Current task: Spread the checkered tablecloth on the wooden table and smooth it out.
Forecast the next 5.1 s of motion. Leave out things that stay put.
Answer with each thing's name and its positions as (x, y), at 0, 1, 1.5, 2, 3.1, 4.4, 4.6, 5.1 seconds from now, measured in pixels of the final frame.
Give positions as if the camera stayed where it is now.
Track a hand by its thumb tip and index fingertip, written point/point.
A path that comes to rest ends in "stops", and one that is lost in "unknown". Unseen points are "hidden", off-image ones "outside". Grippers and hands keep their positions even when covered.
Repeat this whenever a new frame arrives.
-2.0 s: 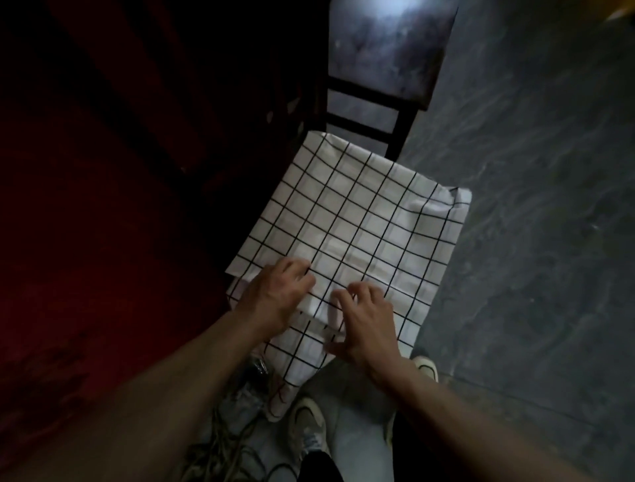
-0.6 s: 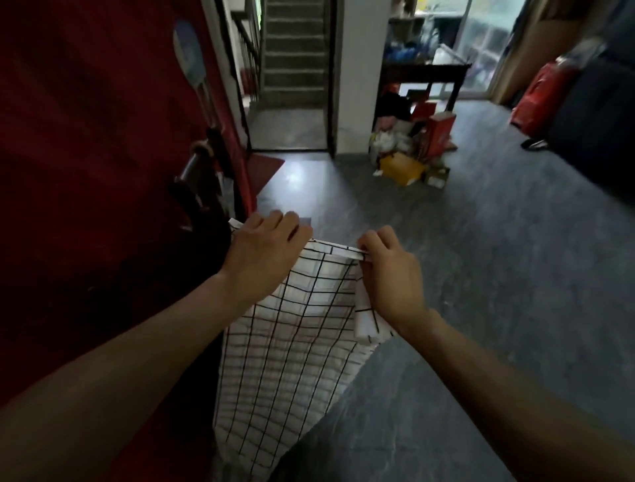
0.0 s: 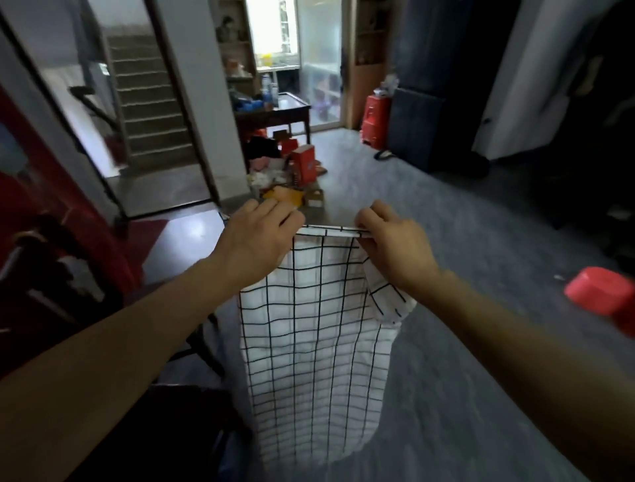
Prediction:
white checkered tablecloth: (316, 343) (616, 356) outside outside outside hidden hidden hidden
left hand: (281, 228)/(287, 223) outside outside outside unknown
right hand: (363, 235)/(364, 226) outside outside outside unknown

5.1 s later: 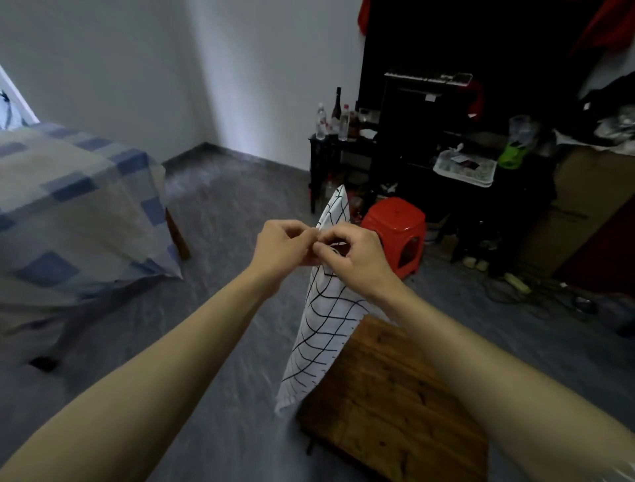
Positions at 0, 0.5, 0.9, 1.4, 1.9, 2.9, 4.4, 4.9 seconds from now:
white checkered tablecloth: (322, 318) (327, 309) (321, 303) (318, 324) (303, 321) (301, 230) (455, 223) (485, 256)
left hand: (319, 234)/(322, 241) (321, 228)/(323, 238) (299, 229)/(296, 238) (266, 225)/(263, 232) (238, 259)/(236, 256) (244, 186)/(247, 182) (391, 193)/(403, 189) (419, 213)/(437, 209)
right hand: (319, 243)/(319, 245) (321, 227)/(325, 239) (334, 234)/(336, 240) (335, 250)/(342, 245) (340, 251)/(346, 249) (336, 182)/(339, 179) (525, 212)/(515, 202) (588, 252)/(575, 240)

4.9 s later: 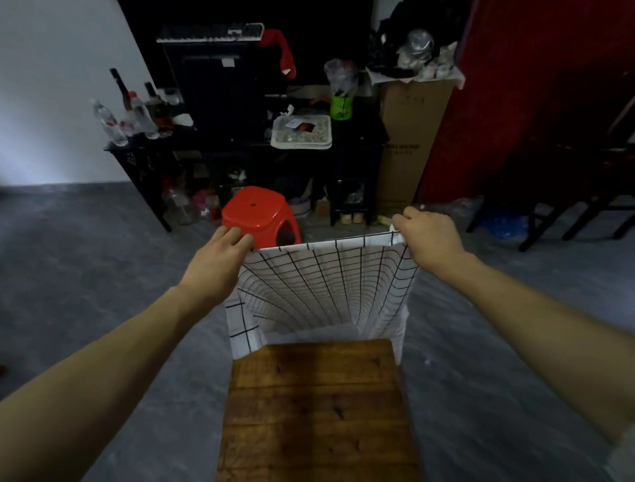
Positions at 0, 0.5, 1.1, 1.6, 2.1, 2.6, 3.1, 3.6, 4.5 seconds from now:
white checkered tablecloth: (322, 288) (258, 344) (288, 381) (273, 360) (238, 371) (314, 401) (292, 465) outside outside
left hand: (221, 264)/(244, 248) (118, 317)/(144, 301) (182, 339)/(199, 330) (161, 327)/(179, 316) (112, 352)/(138, 340) (183, 389)/(209, 379) (138, 469)/(155, 469) outside outside
right hand: (420, 237)/(405, 227) (365, 303)/(351, 298) (457, 374)/(443, 363) (396, 344)/(391, 335) (366, 346)/(357, 340) (457, 403)/(441, 387) outside/(414, 473) outside outside

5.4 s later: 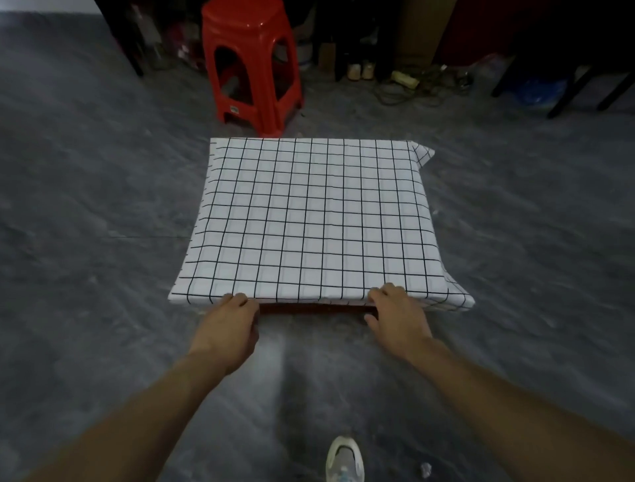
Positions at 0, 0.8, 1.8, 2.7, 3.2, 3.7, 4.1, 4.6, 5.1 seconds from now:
white checkered tablecloth: (316, 219) (311, 215) (316, 212) (310, 191) (301, 193) (295, 185) (290, 180) (294, 184) (295, 185)
left hand: (255, 323)/(258, 312) (246, 306)/(253, 294) (279, 277)/(278, 251) (264, 161)/(258, 154) (248, 148)/(251, 143) (247, 139)/(251, 138) (250, 130)/(251, 135) (262, 144)/(265, 140) (257, 132)/(259, 136)
right hand: (365, 311)/(369, 296) (367, 301)/(359, 301) (344, 296)/(347, 251) (325, 175)/(328, 158) (304, 158)/(305, 147) (288, 142)/(287, 135) (289, 135)/(287, 137) (289, 142)/(289, 137) (291, 135)/(288, 138)

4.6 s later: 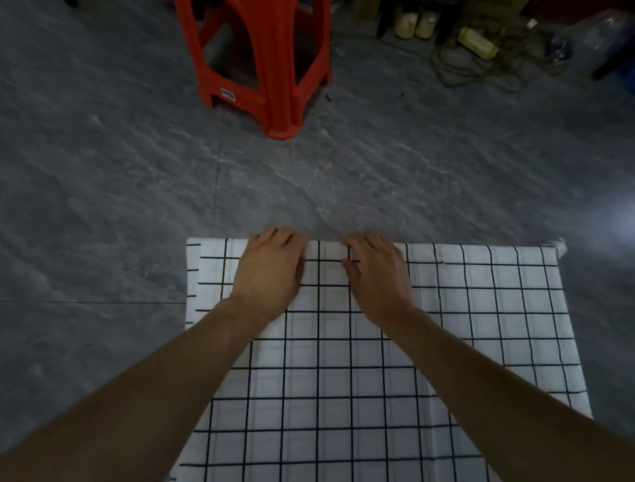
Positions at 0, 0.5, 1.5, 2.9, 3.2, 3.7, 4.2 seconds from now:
white checkered tablecloth: (362, 373) (362, 370) (421, 383) (414, 417) (430, 442) (443, 478) outside
left hand: (295, 260)/(300, 247) (286, 234)/(288, 238) (469, 296)/(469, 247) (530, 443)/(535, 402) outside/(559, 456) outside outside
right hand: (346, 259)/(345, 245) (348, 239)/(344, 249) (499, 280)/(524, 241) (597, 447)/(592, 427) outside/(599, 474) outside outside

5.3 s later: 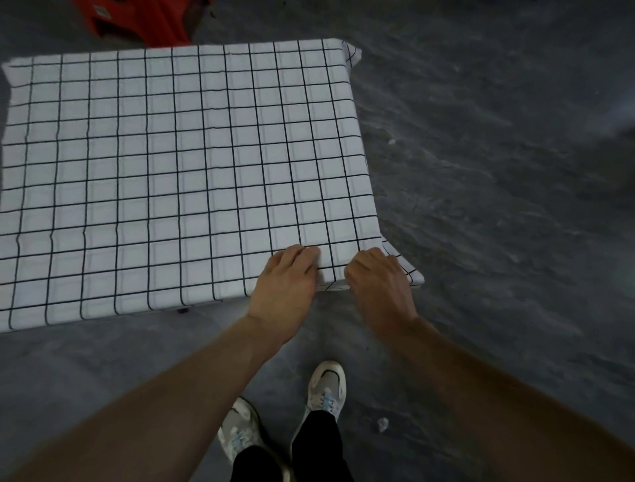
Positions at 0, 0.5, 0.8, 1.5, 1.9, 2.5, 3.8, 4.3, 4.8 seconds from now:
white checkered tablecloth: (193, 179) (185, 178) (175, 177) (163, 178) (162, 178) (160, 178) (158, 187) (162, 182) (162, 188)
left hand: (301, 290)/(308, 276) (238, 300)/(251, 270) (169, 313)/(176, 284) (121, 323)/(133, 298) (126, 321)/(133, 303) (133, 317)/(139, 300) (131, 313)/(119, 261) (89, 289)/(64, 247) (89, 292)/(66, 241)
right hand: (367, 281)/(359, 285) (299, 290)/(294, 269) (234, 303)/(232, 279) (230, 303)/(212, 306) (215, 307)/(203, 298) (209, 304)/(195, 306) (175, 310)/(182, 244) (174, 301)/(188, 239) (144, 303)/(154, 241)

